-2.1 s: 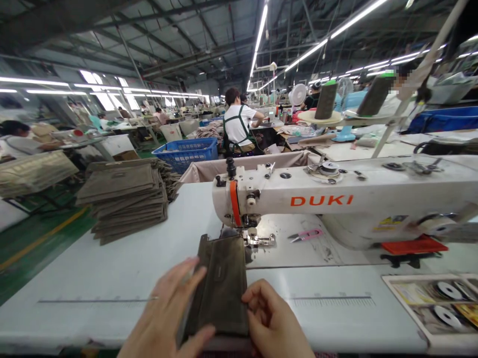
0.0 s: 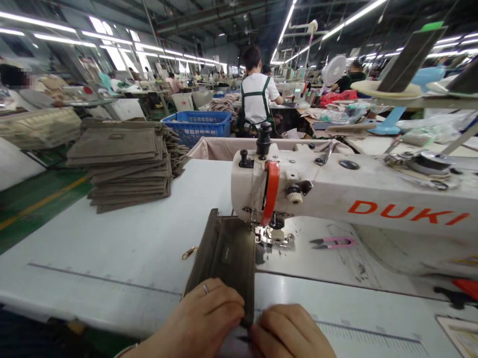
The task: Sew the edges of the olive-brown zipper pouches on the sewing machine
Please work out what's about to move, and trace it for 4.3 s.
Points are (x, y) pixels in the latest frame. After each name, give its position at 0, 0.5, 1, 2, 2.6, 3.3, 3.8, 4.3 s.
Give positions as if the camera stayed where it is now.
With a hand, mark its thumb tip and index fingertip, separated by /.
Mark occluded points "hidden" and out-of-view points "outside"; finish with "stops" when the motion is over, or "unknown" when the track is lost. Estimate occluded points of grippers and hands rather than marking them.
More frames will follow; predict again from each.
olive-brown zipper pouch: (224, 271) (224, 261) (228, 239) (224, 210) (223, 206) (216, 262) (214, 261) (213, 235)
left hand: (236, 315)/(248, 322) (239, 315)/(248, 323) (242, 278)/(254, 285) (246, 233)/(253, 235) (246, 229)/(252, 231) (245, 278)/(254, 260) (247, 297)/(260, 277) (245, 265)/(258, 252)

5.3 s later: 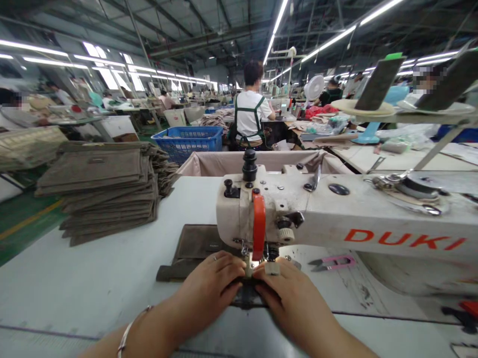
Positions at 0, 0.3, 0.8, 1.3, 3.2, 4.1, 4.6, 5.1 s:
olive-brown zipper pouch: (93, 169) (93, 169) (93, 169) (93, 169) (93, 169) (37, 149) (154, 335) outside
left hand: (240, 282)/(249, 278) (241, 278)/(248, 279) (242, 264)/(248, 265) (241, 263)/(247, 263) (37, 234)/(59, 222) (77, 224)/(83, 221) (168, 308)/(171, 296) outside
right hand: (262, 286)/(253, 284) (260, 286)/(248, 286) (261, 273)/(248, 270) (261, 272)/(247, 266) unknown

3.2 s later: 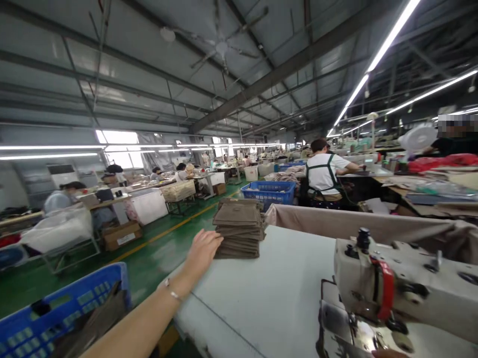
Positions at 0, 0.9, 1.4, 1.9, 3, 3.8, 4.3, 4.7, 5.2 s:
olive-brown zipper pouch: (238, 212) (246, 208) (278, 353) outside outside (299, 340) (307, 319) stops
left hand: (218, 244)/(224, 240) (249, 246)/(250, 244) (282, 338)/(284, 328) outside outside (332, 317)/(335, 316) (342, 334)/(358, 339) (342, 337)/(365, 342) (345, 333)/(365, 342)

